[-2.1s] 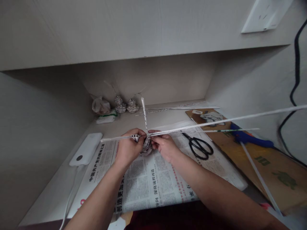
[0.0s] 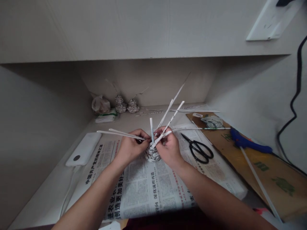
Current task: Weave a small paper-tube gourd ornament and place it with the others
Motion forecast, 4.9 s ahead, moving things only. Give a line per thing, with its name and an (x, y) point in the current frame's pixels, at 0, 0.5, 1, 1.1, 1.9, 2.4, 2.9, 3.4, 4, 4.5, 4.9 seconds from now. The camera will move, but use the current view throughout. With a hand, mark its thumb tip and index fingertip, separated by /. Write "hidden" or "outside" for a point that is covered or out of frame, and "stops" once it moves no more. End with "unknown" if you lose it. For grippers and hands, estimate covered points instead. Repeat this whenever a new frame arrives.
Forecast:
right hand: (155, 139)/(157, 134) (155, 139)/(158, 134) (156, 138)/(159, 131) (156, 137)/(164, 127) (153, 139)/(155, 140) (152, 139)/(154, 140) (155, 137)/(155, 136) (157, 132)/(159, 135) (156, 133)/(158, 135) (154, 135)/(156, 136) unknown

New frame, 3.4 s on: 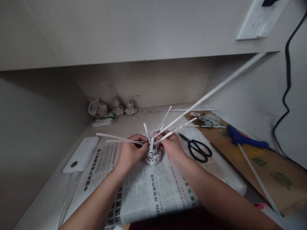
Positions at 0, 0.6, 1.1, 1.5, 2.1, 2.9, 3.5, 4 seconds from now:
left hand: (148, 143)/(149, 143) (148, 143)/(153, 142) (147, 144)/(149, 142) (151, 143)/(151, 144) (146, 144)/(150, 143) (145, 140)/(143, 142) (145, 140)/(146, 139) (147, 144)/(149, 143)

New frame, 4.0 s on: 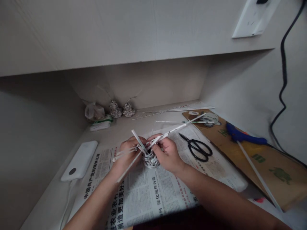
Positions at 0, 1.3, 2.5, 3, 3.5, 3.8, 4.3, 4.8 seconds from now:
left hand: (147, 146)/(149, 146) (145, 146)/(149, 145) (148, 150)/(150, 151) (147, 148)/(147, 150) (145, 149)/(147, 148) (144, 149)/(146, 148) (145, 147)/(145, 147) (144, 143)/(146, 140)
right hand: (151, 143)/(148, 141) (149, 144)/(148, 142) (148, 147)/(149, 147) (149, 144)/(151, 148) (150, 142)/(151, 144) (150, 142)/(150, 142) (146, 149)/(151, 144) (148, 146)/(148, 144)

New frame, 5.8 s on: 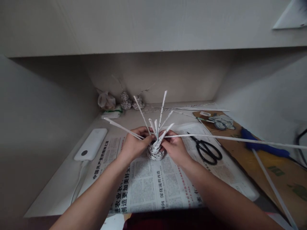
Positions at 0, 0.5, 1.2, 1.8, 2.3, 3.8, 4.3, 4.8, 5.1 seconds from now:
partly woven paper-tube gourd with loose strands: (156, 151) (157, 150) (157, 150) (157, 151) (157, 152) (155, 146) stops
left hand: (155, 136)/(155, 133) (157, 136)/(158, 135) (155, 140)/(161, 140) (155, 139)/(156, 138) (156, 141)/(156, 137) (153, 135)/(153, 135) (150, 136)/(153, 137) (149, 134)/(150, 132) (150, 136)/(152, 134)

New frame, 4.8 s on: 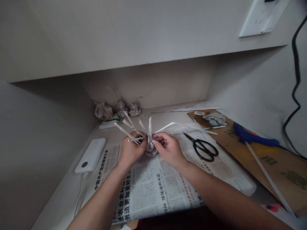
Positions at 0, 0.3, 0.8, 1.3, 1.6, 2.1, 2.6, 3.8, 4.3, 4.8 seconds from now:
partly woven paper-tube gourd with loose strands: (151, 148) (151, 149) (152, 149) (152, 150) (153, 150) (158, 153) (157, 156) (159, 157) (158, 156) (157, 151)
left hand: (146, 138)/(146, 137) (147, 140)/(148, 138) (148, 140)/(149, 139) (148, 141)/(150, 139) (147, 142)/(150, 141) (151, 144)/(154, 146) (151, 146)/(156, 147) (155, 146)/(154, 144) (154, 144)/(153, 143) (152, 143)/(152, 142)

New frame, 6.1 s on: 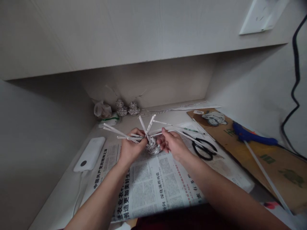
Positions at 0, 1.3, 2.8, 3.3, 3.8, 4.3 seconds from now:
left hand: (147, 138)/(144, 139) (151, 147)/(150, 138) (155, 141)/(152, 141) (153, 140)/(151, 139) (154, 144)/(153, 141) (155, 144)/(158, 144)
right hand: (161, 128)/(157, 137) (153, 140)/(154, 141) (167, 124)/(168, 116) (155, 136)/(158, 137) (155, 134)/(158, 137) (154, 133)/(155, 133)

